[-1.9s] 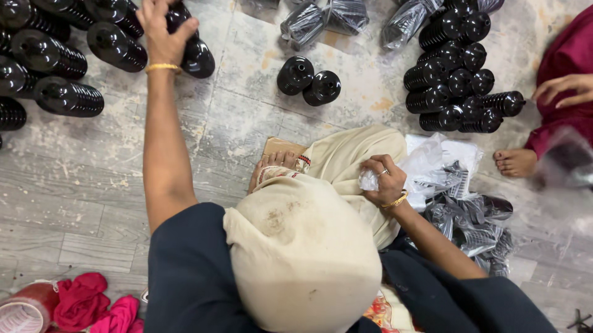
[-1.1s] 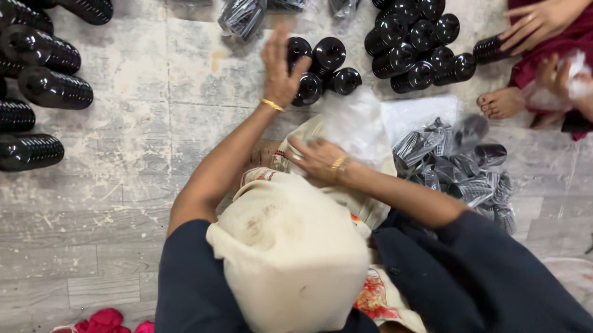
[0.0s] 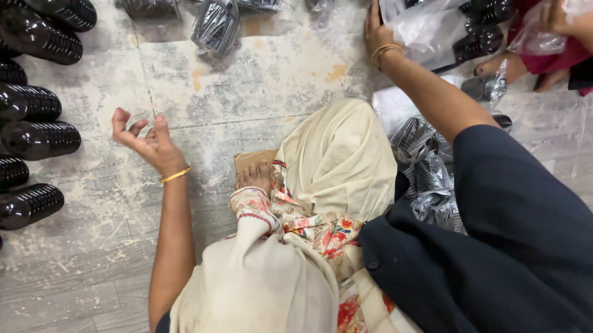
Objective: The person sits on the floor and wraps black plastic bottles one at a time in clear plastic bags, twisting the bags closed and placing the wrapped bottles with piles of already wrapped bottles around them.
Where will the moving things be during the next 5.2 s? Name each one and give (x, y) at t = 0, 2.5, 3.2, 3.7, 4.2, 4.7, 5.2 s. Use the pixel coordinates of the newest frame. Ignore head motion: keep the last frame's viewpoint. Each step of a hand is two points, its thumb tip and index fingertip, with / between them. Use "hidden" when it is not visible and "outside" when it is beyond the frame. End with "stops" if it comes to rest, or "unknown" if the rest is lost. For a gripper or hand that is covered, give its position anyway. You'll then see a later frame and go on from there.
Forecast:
bunch of clear plastic bags: (426, 32) (194, 156) (189, 152) (212, 151) (224, 156) (235, 162) (238, 164)
small black plastic piece: hidden hidden hidden hidden (207, 189) (207, 189) (167, 227)
black ribbed bottle: hidden outside (48, 232) (89, 220) (99, 221) stops
black ribbed bottle: hidden hidden hidden (43, 199) (84, 188) stops
black ribbed bottle: hidden (12, 207) (51, 204) (83, 201) (125, 195) stops
black ribbed bottle: hidden outside outside (55, 216) (164, 187) stops
black ribbed bottle: hidden (32, 157) (32, 157) (138, 148) (168, 156) stops
black ribbed bottle: hidden hidden hidden (53, 169) (107, 157) stops
black ribbed bottle: hidden hidden hidden (81, 143) (138, 135) stops
black ribbed bottle: hidden hidden hidden (6, 161) (67, 144) stops
right hand: (376, 26)/(362, 1) (204, 204)/(191, 201) (198, 208)/(187, 200) (210, 196)/(192, 196) (215, 203)/(200, 201) (240, 210)/(223, 209) (247, 216)/(223, 217)

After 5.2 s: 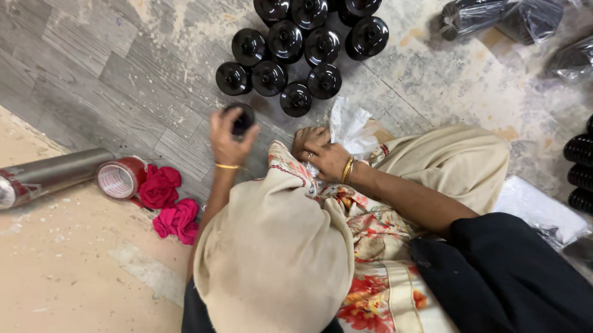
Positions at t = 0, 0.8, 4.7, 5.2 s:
bunch of clear plastic bags: (350, 131) (349, 130) (183, 75) (279, 125)
left hand: (257, 125)/(240, 111) (234, 79)/(212, 57) unknown
right hand: (317, 172)/(302, 157) (318, 171)/(303, 156) (166, 109)/(141, 97) (245, 138)/(238, 131)

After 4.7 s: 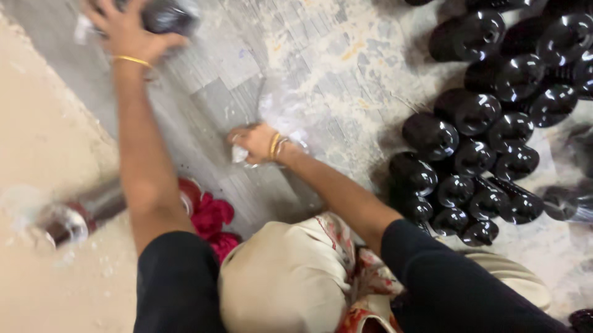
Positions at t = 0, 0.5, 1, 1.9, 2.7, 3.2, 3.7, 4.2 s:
bunch of clear plastic bags: (273, 130) (368, 251) (465, 331) hidden hidden (511, 296) (468, 275) (468, 295)
black ribbed bottle: hidden hidden (424, 243) (424, 243) (436, 257) (481, 243) (487, 266) (516, 330)
black bottle in clear wrap: hidden (257, 135) (440, 242) outside hidden hidden hidden hidden
right hand: (243, 157)/(224, 139) (331, 249)/(329, 244) (473, 327)/(486, 324) (426, 291)/(426, 288) (468, 307)/(468, 312) (551, 303)/(553, 297) (491, 270)/(497, 269) (489, 272)/(499, 276)

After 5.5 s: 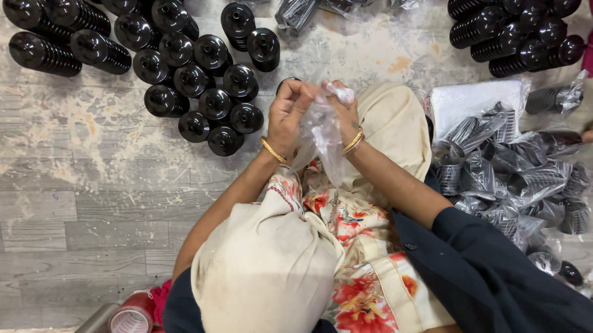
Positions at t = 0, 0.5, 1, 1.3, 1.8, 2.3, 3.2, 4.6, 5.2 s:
bunch of clear plastic bags: (326, 130) (341, 158) (330, 116) (333, 110) (328, 112) (360, 97) (413, 156) (466, 161) (467, 170)
black ribbed bottle: (288, 88) (288, 88) (288, 88) (296, 92) (303, 105) (327, 98) (477, 254) outside outside
clear plastic bag: hidden (320, 145) (300, 107) (290, 95) (296, 104) (311, 88) (391, 139) (438, 131) (443, 150)
left hand: (312, 98)/(310, 97) (304, 137)/(305, 129) (278, 96)/(272, 89) (276, 95)/(274, 87) (283, 91)/(281, 86) (298, 99)/(296, 73) (432, 123)/(453, 123) (443, 108)/(462, 109) (458, 132)/(475, 129)
right hand: (328, 86)/(326, 92) (338, 114)/(341, 114) (305, 73)/(311, 71) (299, 73)/(303, 72) (293, 69)/(295, 73) (344, 84)/(340, 72) (446, 71)/(431, 70) (464, 119)/(463, 115) (476, 127)/(493, 85)

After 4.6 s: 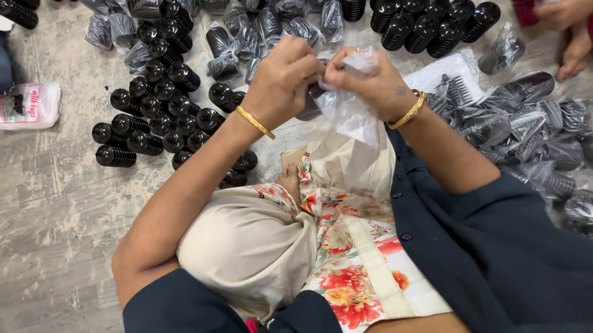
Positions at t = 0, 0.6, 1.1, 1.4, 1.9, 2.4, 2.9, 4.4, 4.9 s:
bunch of clear plastic bags: (354, 106) (354, 111) (372, 95) (364, 95) (350, 117) (358, 113) (357, 94) (429, 50) (434, 51)
black ribbed bottle: (313, 97) (316, 108) (332, 87) (333, 81) (330, 86) (320, 93) (322, 65) (345, 63) (344, 69)
clear plastic bag: (318, 93) (320, 101) (335, 84) (336, 79) (331, 86) (323, 91) (322, 65) (346, 63) (344, 69)
left hand: (311, 77)/(315, 71) (317, 85)/(319, 77) (310, 91)/(315, 83) (316, 106)/(319, 99) (325, 79)/(324, 75) (315, 102)/(325, 85) (309, 94)/(308, 89) (338, 96)/(335, 84) (333, 81)/(334, 70)
right hand: (330, 78)/(332, 76) (336, 79)/(331, 50) (354, 62)/(359, 58) (363, 63)/(357, 59) (332, 80)/(339, 75) (333, 93)/(347, 56) (332, 88)/(329, 67) (340, 93)/(351, 80) (348, 97)/(355, 92)

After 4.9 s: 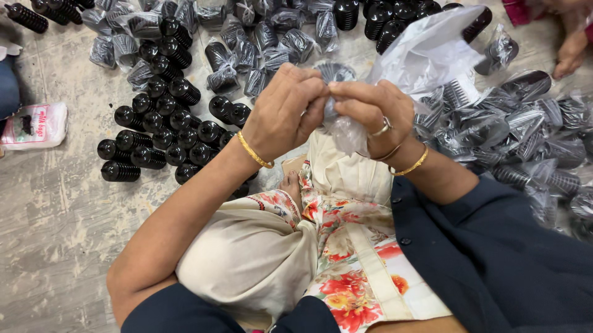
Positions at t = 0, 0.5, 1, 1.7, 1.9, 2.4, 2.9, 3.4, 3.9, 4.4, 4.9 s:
bunch of clear plastic bags: (417, 60) (364, 117) (366, 108) (372, 82) (393, 62) (366, 107) (300, 107) (278, 154) (280, 160) (287, 177) (295, 172)
black ribbed bottle: (333, 81) (312, 86) (316, 89) (312, 95) (310, 74) (226, 61) hidden hidden hidden hidden hidden
clear plastic bag: (333, 81) (312, 86) (316, 89) (312, 93) (310, 74) (226, 58) hidden hidden hidden hidden hidden
black ribbed bottle: hidden hidden hidden hidden hidden hidden hidden hidden (239, 166) (253, 168) (271, 166)
clear plastic bag: hidden hidden hidden hidden hidden hidden hidden (265, 144) (255, 173) (259, 169) (274, 167)
left hand: (323, 93)/(322, 83) (310, 100)/(310, 95) (315, 107)/(313, 102) (313, 113)/(313, 102) (297, 96)/(295, 88) (211, 40)/(209, 39) (286, 91)/(282, 84) (244, 128)/(248, 130) (236, 176)/(232, 175) (250, 178)/(243, 174) (260, 167)/(254, 162)
right hand: (338, 108)/(344, 103) (334, 94)/(335, 77) (323, 107)/(329, 96) (326, 102)/(334, 91) (333, 77)/(345, 67) (350, 77)/(346, 76) (292, 87)/(296, 85) (270, 113)/(277, 121) (254, 153)/(259, 147) (248, 151)/(255, 149) (261, 147)/(272, 145)

